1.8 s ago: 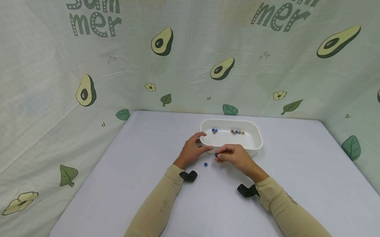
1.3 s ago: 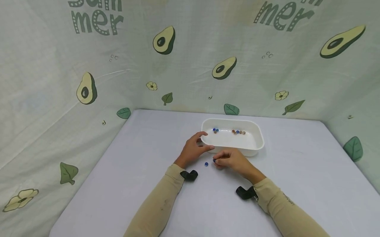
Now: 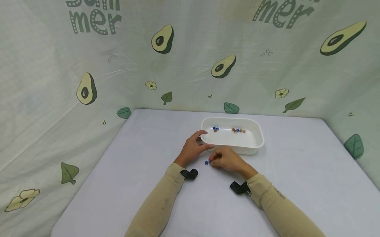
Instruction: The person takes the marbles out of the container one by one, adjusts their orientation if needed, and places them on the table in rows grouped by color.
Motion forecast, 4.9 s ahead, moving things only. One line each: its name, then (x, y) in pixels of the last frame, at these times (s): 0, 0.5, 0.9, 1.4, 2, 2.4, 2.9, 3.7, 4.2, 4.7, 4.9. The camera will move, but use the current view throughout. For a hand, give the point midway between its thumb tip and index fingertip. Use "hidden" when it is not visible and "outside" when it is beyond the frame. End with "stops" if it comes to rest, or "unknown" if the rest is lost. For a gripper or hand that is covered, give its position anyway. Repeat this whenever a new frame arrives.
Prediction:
right hand: (212, 165) (211, 165) (211, 165) (211, 165) (213, 163) (217, 160) (226, 141) (229, 117) (227, 119) (224, 121) (223, 121)

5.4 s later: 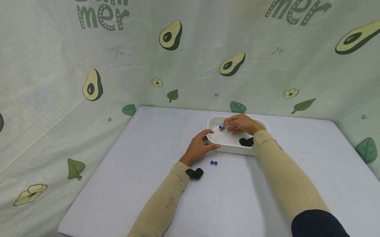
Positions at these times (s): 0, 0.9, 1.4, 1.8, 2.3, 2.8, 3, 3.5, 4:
blue glass marble: (220, 127) (220, 127) (220, 127) (220, 127) (220, 127) (220, 128) (220, 127) (222, 126) (229, 120)

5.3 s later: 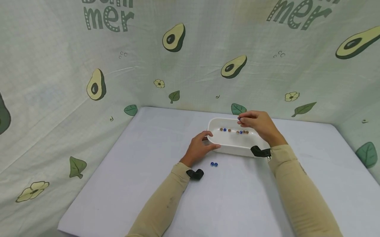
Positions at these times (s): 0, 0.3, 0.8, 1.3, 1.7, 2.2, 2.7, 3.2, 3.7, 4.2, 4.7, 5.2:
blue glass marble: (239, 118) (240, 121) (239, 130) (236, 140) (232, 148) (227, 155) (223, 161) (221, 162) stops
right hand: (242, 118) (243, 122) (242, 131) (239, 142) (235, 150) (229, 157) (224, 163) (222, 165) stops

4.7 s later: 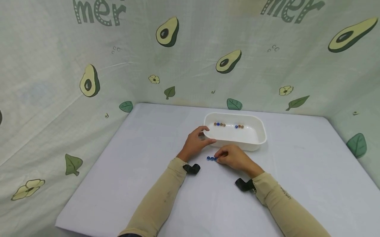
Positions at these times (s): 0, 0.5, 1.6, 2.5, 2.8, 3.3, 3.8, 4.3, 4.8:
blue glass marble: (236, 126) (236, 126) (236, 126) (236, 126) (236, 126) (236, 126) (236, 126) (236, 126) (218, 125)
right hand: (217, 161) (218, 161) (234, 149) (244, 113) (240, 115) (236, 117) (228, 119) (223, 122) (221, 125)

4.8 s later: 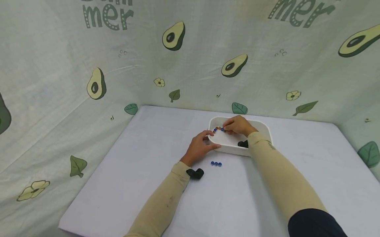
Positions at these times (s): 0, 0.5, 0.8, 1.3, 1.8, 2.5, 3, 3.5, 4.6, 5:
blue glass marble: (223, 129) (222, 130) (218, 129) (215, 129) (216, 129) (226, 125) (229, 118) (236, 116) (250, 125) (266, 128)
right hand: (226, 129) (225, 129) (223, 130) (222, 131) (222, 130) (228, 122) (231, 117) (235, 114) (248, 123) (251, 126)

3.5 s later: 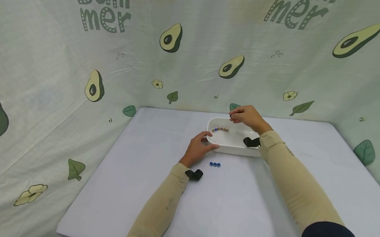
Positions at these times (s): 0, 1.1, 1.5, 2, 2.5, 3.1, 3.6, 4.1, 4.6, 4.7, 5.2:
blue glass marble: (231, 117) (242, 125) (245, 127) (245, 133) (238, 146) (224, 160) (225, 162) (224, 164) stops
right hand: (233, 115) (245, 123) (248, 126) (248, 133) (240, 148) (227, 162) (226, 164) (225, 167) stops

